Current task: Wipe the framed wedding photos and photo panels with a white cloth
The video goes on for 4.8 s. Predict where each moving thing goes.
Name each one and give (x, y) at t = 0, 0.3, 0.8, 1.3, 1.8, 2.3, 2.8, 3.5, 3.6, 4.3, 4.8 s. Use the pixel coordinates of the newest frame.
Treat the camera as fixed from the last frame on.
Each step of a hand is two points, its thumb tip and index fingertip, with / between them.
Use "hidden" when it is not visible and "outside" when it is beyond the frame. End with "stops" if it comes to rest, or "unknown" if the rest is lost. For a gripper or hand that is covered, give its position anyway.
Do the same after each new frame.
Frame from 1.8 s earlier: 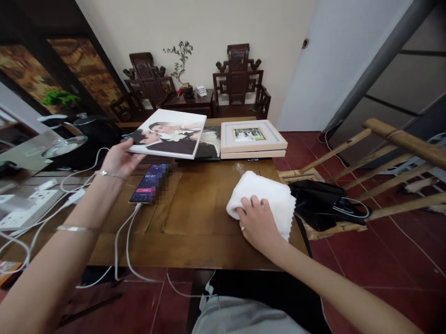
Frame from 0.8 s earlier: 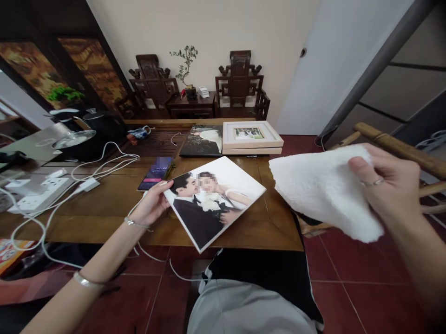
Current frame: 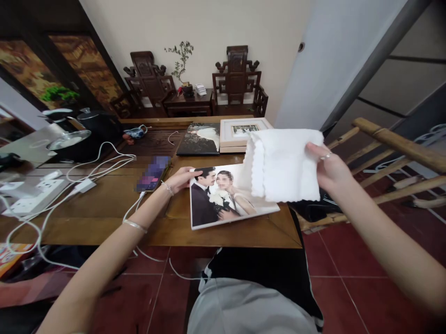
white wedding photo panel: (230, 195) (229, 192) (218, 196) (218, 196) (218, 196) (218, 196) (233, 189) stops
white cloth: (284, 165) (270, 176) (267, 184) (260, 191) (259, 186) (257, 179) (290, 151) (256, 166) (255, 163) (264, 202) (258, 170)
left hand: (206, 173)/(201, 174) (212, 171)/(207, 163) (232, 169)/(251, 156) (239, 168)/(254, 161) (237, 166)/(248, 157) (235, 155)/(238, 158) (210, 182)/(202, 170) (207, 188)/(210, 180) stops
right hand: (303, 146)/(296, 141) (286, 155)/(274, 154) (275, 162)/(269, 158) (271, 169)/(266, 167) (273, 161)/(269, 163) (265, 168)/(263, 158) (286, 171)/(277, 163) (258, 180)/(242, 175) (256, 174)/(242, 170) (267, 226)/(249, 224) (258, 184)/(244, 180)

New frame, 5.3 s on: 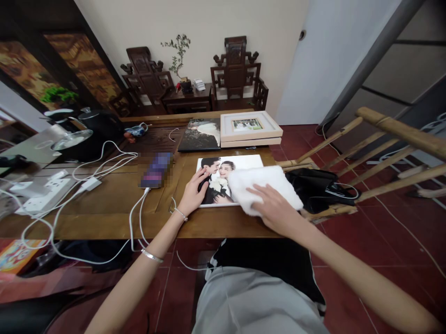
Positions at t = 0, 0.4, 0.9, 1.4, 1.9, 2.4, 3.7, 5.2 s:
white cloth: (265, 189) (255, 157) (263, 185) (252, 156) (258, 187) (243, 155) (239, 191) (230, 163)
right hand: (266, 209)/(249, 208) (256, 169)/(243, 166) (268, 206)/(253, 205) (252, 168)/(240, 165) (258, 207)/(243, 206) (237, 165)/(228, 163) (237, 210)/(220, 211) (225, 176)/(213, 173)

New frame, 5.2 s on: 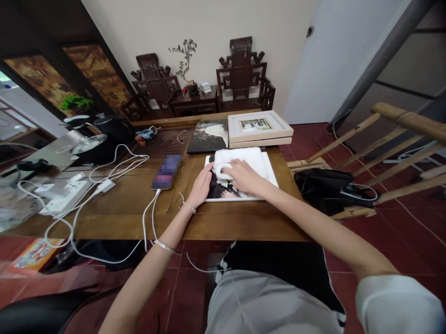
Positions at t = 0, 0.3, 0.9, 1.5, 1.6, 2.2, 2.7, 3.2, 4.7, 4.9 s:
white cloth: (240, 164) (233, 168) (253, 164) (264, 156) (269, 157) (270, 172) (266, 159) (269, 189) (244, 157) (243, 152)
right hand: (235, 177)/(222, 174) (227, 186)/(215, 186) (248, 177)/(237, 176) (261, 165)/(250, 162) (269, 170)/(256, 167) (273, 188)/(258, 186) (268, 172)/(254, 171) (271, 211)/(253, 209) (238, 169)/(228, 166) (236, 159)/(227, 158)

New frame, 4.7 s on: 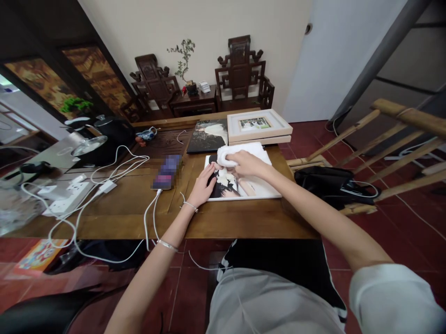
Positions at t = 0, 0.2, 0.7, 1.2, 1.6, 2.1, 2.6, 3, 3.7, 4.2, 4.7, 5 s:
white cloth: (244, 156) (243, 151) (255, 196) (243, 162) (244, 174) (246, 177) (230, 174) (265, 183) (233, 154) (276, 177) (270, 169) (259, 148)
left hand: (216, 178)/(219, 165) (216, 177)/(219, 165) (215, 177)/(219, 165) (214, 176)/(219, 165) (213, 177)/(218, 164) (214, 177)/(218, 165) (200, 168)/(206, 155) (219, 177)/(221, 166) stops
right hand: (237, 167)/(228, 165) (235, 158)/(227, 157) (251, 217)/(232, 215) (237, 173)/(222, 169) (234, 190)/(225, 189) (237, 195)/(225, 192) (221, 194)/(213, 194) (264, 204)/(248, 206) (226, 165)/(218, 165) (281, 198)/(264, 199) (275, 185)/(257, 186) (264, 157)/(251, 157)

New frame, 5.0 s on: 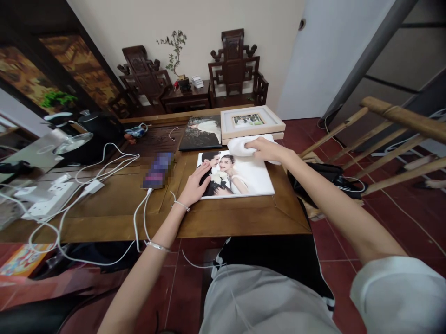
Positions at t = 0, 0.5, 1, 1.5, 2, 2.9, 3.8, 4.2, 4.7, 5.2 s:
white cloth: (252, 146) (272, 197) (244, 154) (250, 175) (240, 165) (251, 186) (237, 162) (249, 194) (231, 164) (249, 177)
left hand: (212, 176)/(214, 165) (211, 176)/(214, 165) (212, 177)/(215, 165) (212, 177)/(215, 166) (209, 175)/(211, 163) (208, 175)/(212, 165) (208, 174)/(213, 163) (208, 174)/(213, 164) (201, 168)/(205, 157) (211, 173)/(211, 161)
right hand: (257, 155)/(244, 155) (283, 221)/(264, 226) (241, 165)/(230, 166) (250, 195)/(234, 195) (239, 181)/(224, 181) (256, 206)/(237, 207) (231, 178)/(217, 176) (251, 216)/(231, 218) (228, 181)/(215, 181) (257, 192)/(241, 198)

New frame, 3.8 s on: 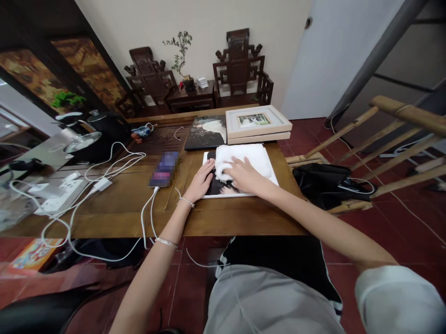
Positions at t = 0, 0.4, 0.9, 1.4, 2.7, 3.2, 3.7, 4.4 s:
white cloth: (243, 161) (255, 194) (237, 164) (256, 177) (278, 184) (265, 155) (264, 157) (256, 158)
left hand: (214, 173)/(219, 163) (214, 174)/(219, 163) (208, 167)/(211, 156) (217, 172)/(217, 160) stops
right hand: (237, 178)/(223, 175) (258, 216)/(237, 218) (234, 180)/(221, 180) (264, 192)/(247, 198) (286, 208)/(270, 211) (267, 167)/(253, 167) (269, 170)/(254, 172) (254, 172)/(242, 174)

